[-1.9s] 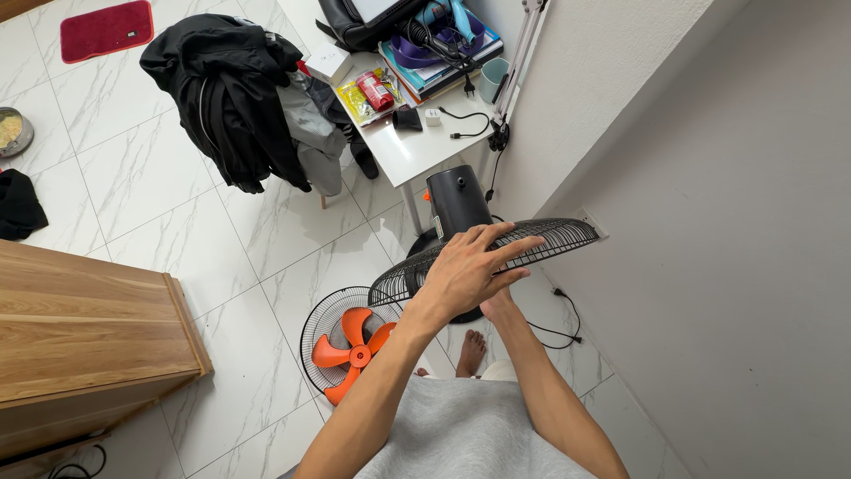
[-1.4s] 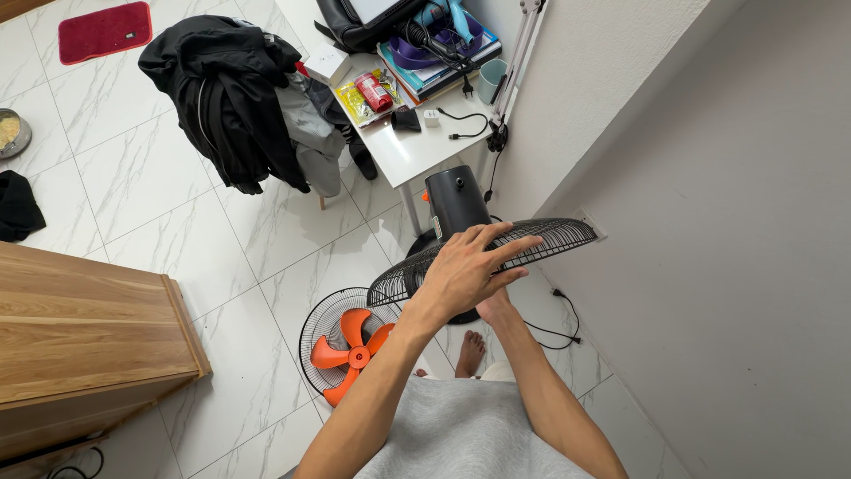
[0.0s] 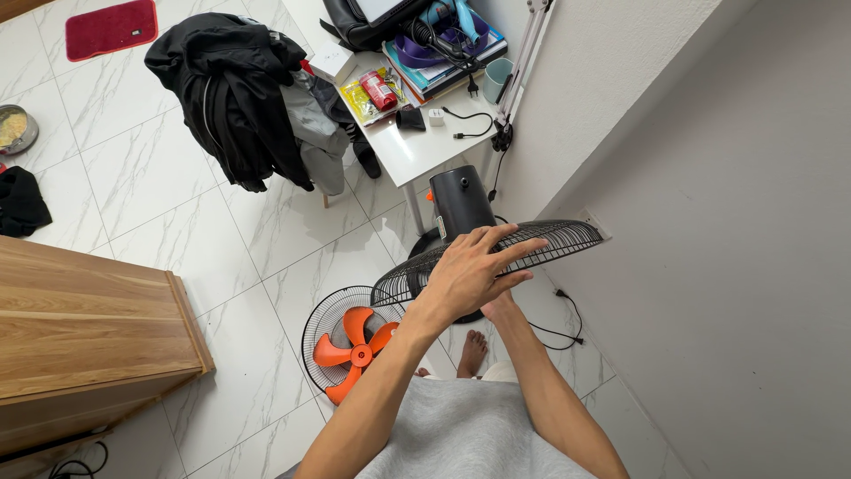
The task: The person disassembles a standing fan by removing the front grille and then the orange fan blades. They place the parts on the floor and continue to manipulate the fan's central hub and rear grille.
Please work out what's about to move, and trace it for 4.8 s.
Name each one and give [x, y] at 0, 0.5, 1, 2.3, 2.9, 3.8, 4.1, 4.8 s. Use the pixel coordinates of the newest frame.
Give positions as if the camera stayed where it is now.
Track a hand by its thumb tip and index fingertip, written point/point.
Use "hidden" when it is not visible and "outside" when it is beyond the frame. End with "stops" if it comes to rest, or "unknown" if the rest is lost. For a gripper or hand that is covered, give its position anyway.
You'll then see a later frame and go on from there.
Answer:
left hand: [533, 281]/[544, 243] [533, 282]/[545, 242] [532, 281]/[544, 242] [504, 269]/[540, 240] [494, 262]/[535, 241] [491, 268]/[536, 239] [490, 269]/[536, 240] [471, 281]/[508, 237]
right hand: [492, 248]/[468, 241] [492, 249]/[468, 243] [491, 248]/[470, 242] [490, 246]/[468, 235] [490, 246]/[469, 241] [495, 261]/[473, 253] [497, 268]/[464, 279] [470, 295]/[462, 299]

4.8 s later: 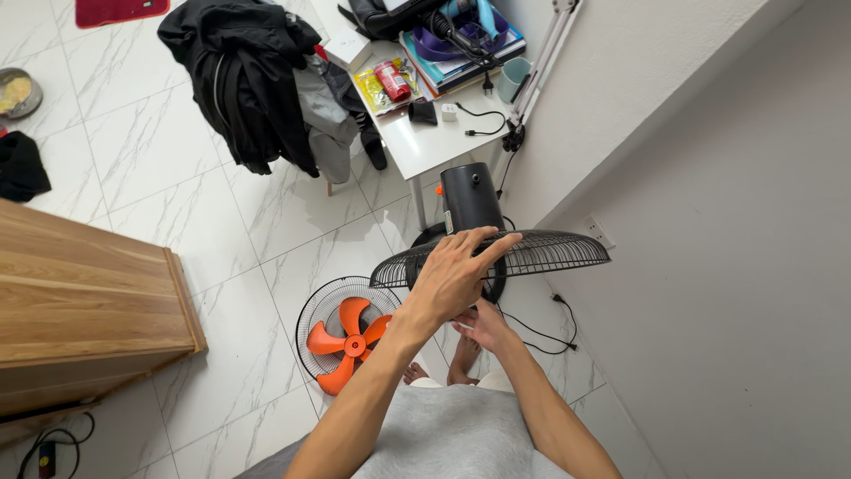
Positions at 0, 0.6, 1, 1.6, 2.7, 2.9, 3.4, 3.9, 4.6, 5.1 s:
black plastic locking nut: hidden hidden [409, 317] [364, 396] [363, 392] [363, 385] [365, 377] [367, 365] stops
left hand: [475, 274]/[517, 232] [474, 284]/[486, 237] [405, 328]/[375, 301] [362, 414]/[348, 401] [365, 392]/[356, 393] [363, 386]/[358, 385] [362, 381]/[359, 381] [355, 375]/[350, 370] [364, 396]/[360, 379] [387, 403]/[382, 383]
right hand: [469, 291]/[461, 295] [443, 285]/[432, 287] [419, 314]/[411, 308] [372, 395]/[362, 385] [365, 385]/[361, 380] [365, 379]/[361, 375] [366, 373]/[366, 366] [359, 369]/[356, 370] [380, 385]/[374, 381] [388, 394]/[384, 381]

